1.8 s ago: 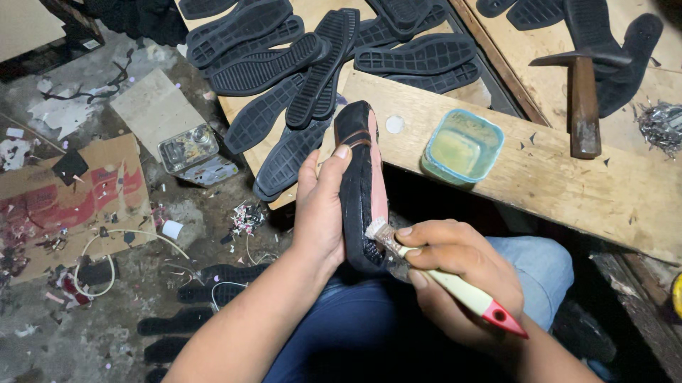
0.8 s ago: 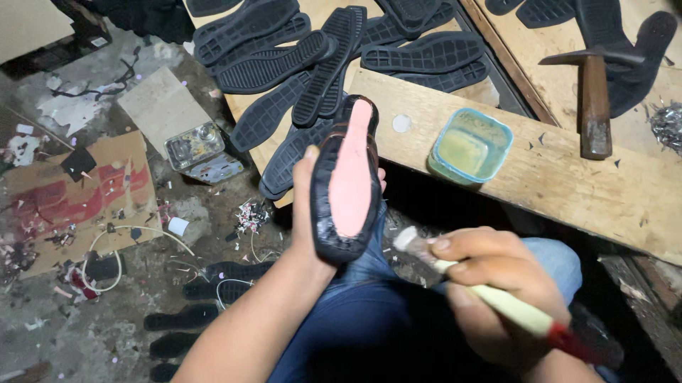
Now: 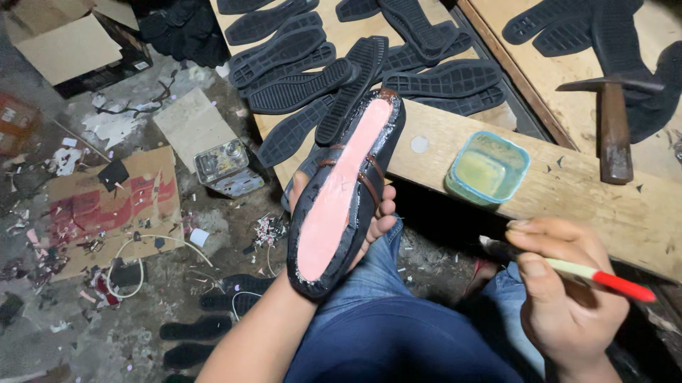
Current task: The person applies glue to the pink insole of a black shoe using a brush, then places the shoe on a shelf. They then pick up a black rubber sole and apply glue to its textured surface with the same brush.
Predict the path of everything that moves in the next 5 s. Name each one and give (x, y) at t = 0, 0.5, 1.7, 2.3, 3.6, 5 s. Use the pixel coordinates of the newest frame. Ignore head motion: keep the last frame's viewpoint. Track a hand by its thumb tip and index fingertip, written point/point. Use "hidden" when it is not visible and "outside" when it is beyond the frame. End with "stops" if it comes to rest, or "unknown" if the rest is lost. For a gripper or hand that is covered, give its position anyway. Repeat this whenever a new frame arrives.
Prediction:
black shoe with pink insole: (343, 194) (439, 201) (365, 200) (407, 242) (457, 206) (438, 229)
glue brush with red-tipped cream handle: (565, 269) (592, 249) (567, 199) (585, 198) (585, 198) (574, 198)
left hand: (298, 173)/(376, 168) (400, 244)/(416, 188) (328, 157)/(404, 180) (390, 195)/(444, 250) (425, 176)/(470, 172) (422, 214)/(435, 185)
right hand: (527, 255)/(522, 239) (566, 244)/(565, 217) (553, 195)/(585, 181) (505, 290)/(524, 207) (434, 320)/(460, 279) (554, 196)/(597, 186)

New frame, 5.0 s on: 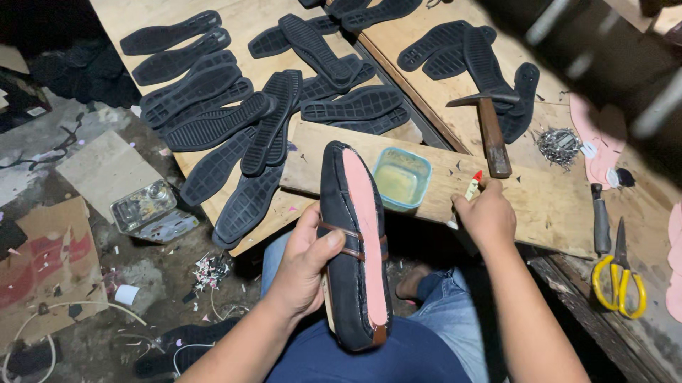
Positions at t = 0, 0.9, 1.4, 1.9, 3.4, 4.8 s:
black shoe with pink insole: (355, 245) (360, 247) (358, 248) (359, 250) (349, 233) (349, 230)
glue brush with red-tipped cream handle: (467, 198) (442, 284) (437, 289) (438, 288) (422, 311) (417, 305)
left hand: (336, 234)/(349, 205) (355, 253)/(351, 205) (352, 252)/(348, 205) (352, 254)/(349, 206) (344, 249)/(336, 197) (331, 232)/(347, 195)
right hand: (457, 197)/(487, 184) (419, 290)/(434, 271) (415, 296)/(430, 277) (417, 297)/(431, 278) (405, 313)/(421, 307) (401, 309)/(413, 295)

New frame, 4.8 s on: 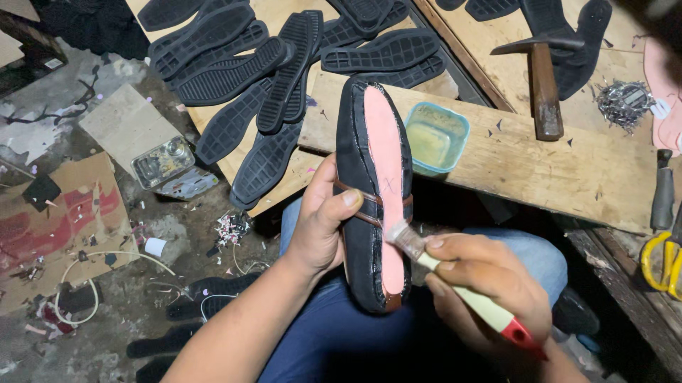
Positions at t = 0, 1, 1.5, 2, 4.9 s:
black shoe with pink insole: (374, 194) (372, 222) (363, 236) (355, 202) hidden
glue brush with red-tipped cream handle: (465, 289) (513, 228) (498, 244) (558, 163) (524, 167)
left hand: (354, 195)/(372, 154) (352, 211)/(395, 181) (342, 222)/(395, 188) (327, 181)/(372, 173) unknown
right hand: (429, 281)/(445, 268) (466, 214)/(483, 194) (459, 239)/(472, 217) (544, 159)/(561, 147) (477, 175)/(479, 181)

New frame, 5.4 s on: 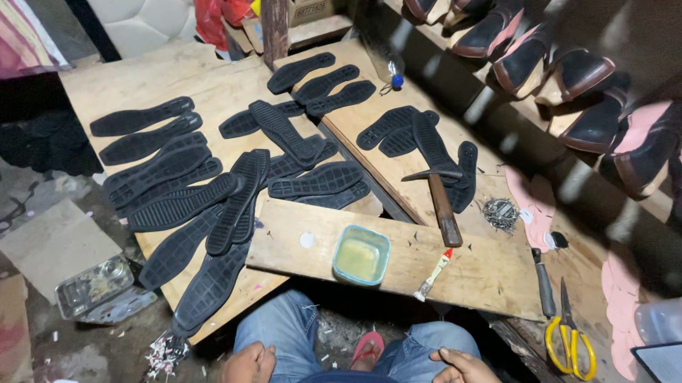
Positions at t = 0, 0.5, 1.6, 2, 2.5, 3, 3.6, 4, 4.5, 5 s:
black rubber sole: (386, 126) (386, 126) (386, 126) (389, 124) (340, 101) (287, 196) (298, 206) (382, 98) (390, 147) (390, 147)
left hand: (280, 341)/(261, 357) (273, 350)/(257, 361) (353, 189)/(347, 182) (384, 152)/(380, 126) (370, 90)/(352, 67) (268, 109)/(312, 109) (342, 126)/(328, 109) (411, 99)/(389, 75) (313, 162)/(312, 151) (232, 286)/(213, 269)
right hand: (430, 339)/(417, 348) (463, 349)/(458, 346) (439, 329)/(445, 332) (435, 324)/(439, 325) (436, 323)/(440, 326) (436, 314)/(441, 316) stops

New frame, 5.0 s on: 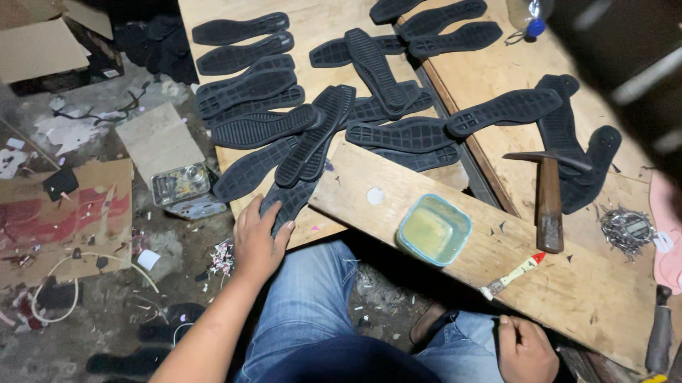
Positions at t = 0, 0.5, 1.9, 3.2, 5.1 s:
bunch of black rubber soles: (133, 356) (133, 356) (133, 356) outside outside
left hand: (293, 223)/(278, 201) (160, 275)/(150, 270) outside (112, 357)/(99, 380) outside
right hand: (503, 312)/(507, 314) (501, 308)/(506, 320) (314, 287)/(313, 276) (231, 297)/(219, 286) unknown

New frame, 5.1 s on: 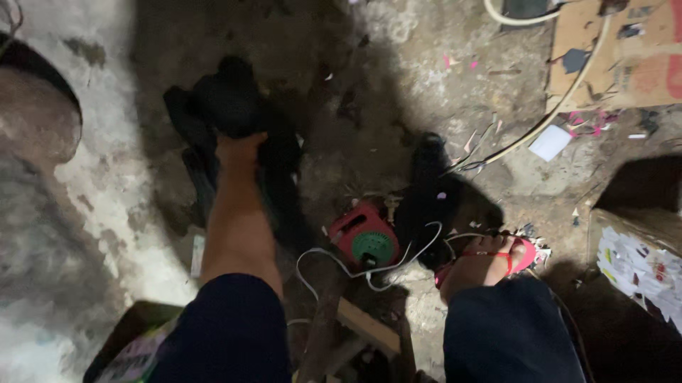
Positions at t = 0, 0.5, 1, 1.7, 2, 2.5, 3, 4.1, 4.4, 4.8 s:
bunch of black rubber soles: (226, 106) (196, 110) (181, 107) (329, 176) outside hidden outside outside stops
left hand: (274, 124)/(210, 115) (239, 141)/(196, 126) (220, 125)/(183, 120) (324, 176)/(288, 141) (366, 296)/(346, 231) outside outside outside outside outside

